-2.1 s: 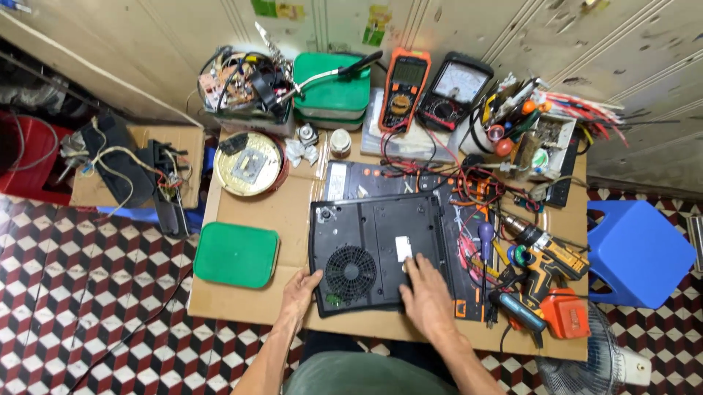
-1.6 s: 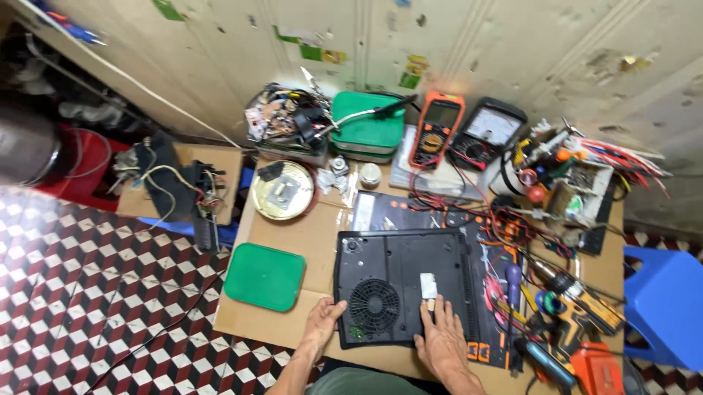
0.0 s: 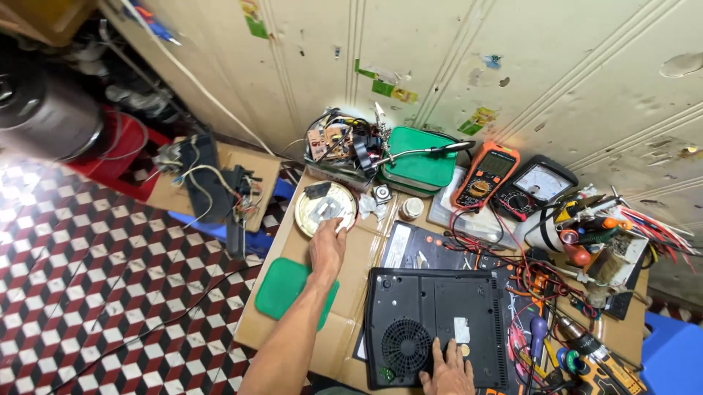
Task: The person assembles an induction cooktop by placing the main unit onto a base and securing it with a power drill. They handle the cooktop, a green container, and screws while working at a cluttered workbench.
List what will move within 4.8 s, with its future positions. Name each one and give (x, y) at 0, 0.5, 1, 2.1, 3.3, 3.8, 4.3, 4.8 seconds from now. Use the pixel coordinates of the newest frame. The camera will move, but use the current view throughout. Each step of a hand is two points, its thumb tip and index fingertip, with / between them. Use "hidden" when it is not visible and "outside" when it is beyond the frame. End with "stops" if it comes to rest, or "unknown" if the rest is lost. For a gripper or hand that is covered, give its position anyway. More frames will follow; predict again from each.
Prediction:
left hand: (344, 230)/(340, 220) (346, 222)/(346, 216) (346, 218)/(343, 214) (350, 216)/(349, 213) (352, 204)/(349, 198) (351, 199)/(349, 197) (447, 337)/(447, 331) outside/(529, 389)
right hand: (423, 375)/(439, 338) (414, 376)/(436, 344) (416, 377)/(440, 341) (419, 376)/(442, 340) (420, 376)/(445, 340) (425, 372)/(448, 337) (458, 337)/(446, 329) outside/(548, 394)

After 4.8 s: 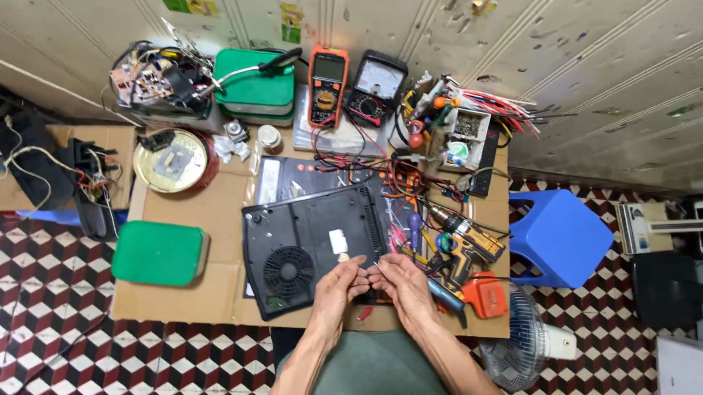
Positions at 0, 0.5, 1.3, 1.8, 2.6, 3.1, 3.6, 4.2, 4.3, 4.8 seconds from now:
yellow and black cordless drill: (470, 237) (470, 237) (473, 217) (479, 222) (495, 236) (430, 250) (500, 211) (521, 301) (520, 303) (509, 296)
left hand: (353, 265)/(364, 258) (409, 295)/(409, 289) (291, 288)/(297, 291) (170, 275)/(177, 277) (295, 311)/(300, 301) (317, 336)/(318, 322) (340, 339)/(340, 322) (378, 325)/(387, 314) (376, 329)/(386, 320) (375, 328)/(384, 328)
right hand: (384, 262)/(381, 257) (414, 286)/(412, 286) (455, 235)/(455, 231) unknown

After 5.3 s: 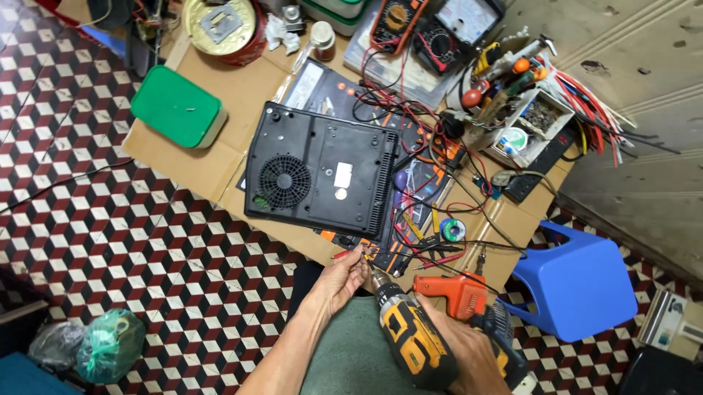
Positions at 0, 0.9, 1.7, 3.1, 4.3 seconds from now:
yellow and black cordless drill: (412, 335) (394, 287) (394, 256) (385, 250) (378, 245)
small metal screw: (364, 256) (369, 242) hidden hidden hidden
left hand: (358, 248)/(367, 253) (366, 243)/(370, 241) (274, 250)/(271, 243) (265, 235)/(257, 226) (297, 273)/(305, 269)
right hand: (420, 353)/(424, 292) (405, 313)/(405, 251) (391, 286)/(399, 270) (381, 279)/(384, 261) (381, 268)/(381, 246)

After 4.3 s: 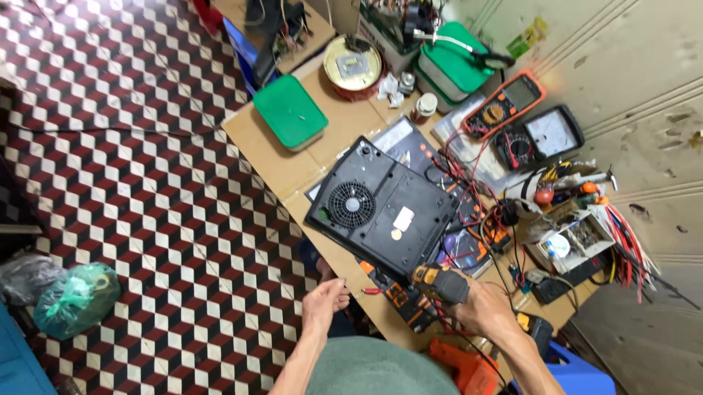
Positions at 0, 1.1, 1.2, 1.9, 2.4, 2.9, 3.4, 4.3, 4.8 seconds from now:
yellow and black cordless drill: (440, 283) (474, 325) (479, 330) (452, 271) (432, 271) (425, 223) (413, 236) (384, 189) (391, 169)
small metal screw: (346, 287) (380, 254) (387, 255) (448, 214) (441, 206) (412, 178) (411, 185) (376, 159) (377, 161)
left hand: (339, 283)/(344, 283) (377, 246)/(380, 247) (383, 246)/(387, 248) (446, 210)/(451, 213) (440, 206)/(443, 209) (410, 179)/(414, 184) (409, 186)/(412, 191) (376, 162)/(377, 164) (375, 160)/(379, 164)
right hand: (440, 304)/(441, 285) (455, 350)/(454, 334) (460, 354)/(462, 330) (443, 283)/(486, 260) (446, 285)/(465, 263) (423, 242)/(455, 210) (419, 246)/(442, 225) (384, 208)/(408, 168) (390, 183)/(409, 155)

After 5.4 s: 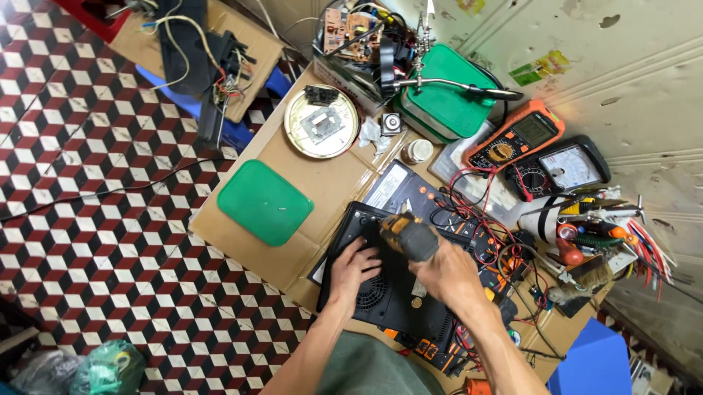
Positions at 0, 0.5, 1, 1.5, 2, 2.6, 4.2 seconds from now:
yellow and black cordless drill: (409, 236) (395, 219) (401, 223) (398, 225) (400, 221) (394, 225) (381, 213)
small black plastic part: (321, 94) (321, 94) (321, 94) (321, 94) (321, 94) (321, 94) (297, 86)
left hand: (362, 253)/(362, 239) (337, 304)/(312, 284) (329, 304)/(314, 278) (329, 205)/(330, 197) (299, 149)/(297, 137) (282, 122)/(279, 103) (301, 94)/(290, 75)
right hand: (412, 264)/(419, 234) (403, 249)/(421, 232) (414, 250)/(422, 221) (411, 252)/(406, 220) (410, 244)/(410, 212) (406, 251)/(405, 203) (412, 239)/(394, 187)

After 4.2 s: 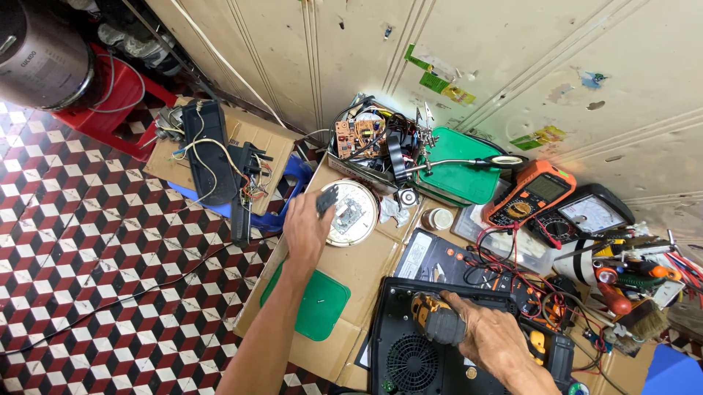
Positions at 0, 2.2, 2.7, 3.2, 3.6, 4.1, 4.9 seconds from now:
yellow and black cordless drill: (437, 319) hidden outside outside outside outside outside
small black plastic part: (326, 200) (355, 193) stops
small metal screw: (320, 301) (320, 301) (320, 301) (315, 304) (311, 306) outside outside
left hand: (334, 210)/(322, 196) (320, 234)/(317, 222) (328, 231)/(322, 216) (331, 317)/(324, 303) (330, 323)/(324, 321) outside outside

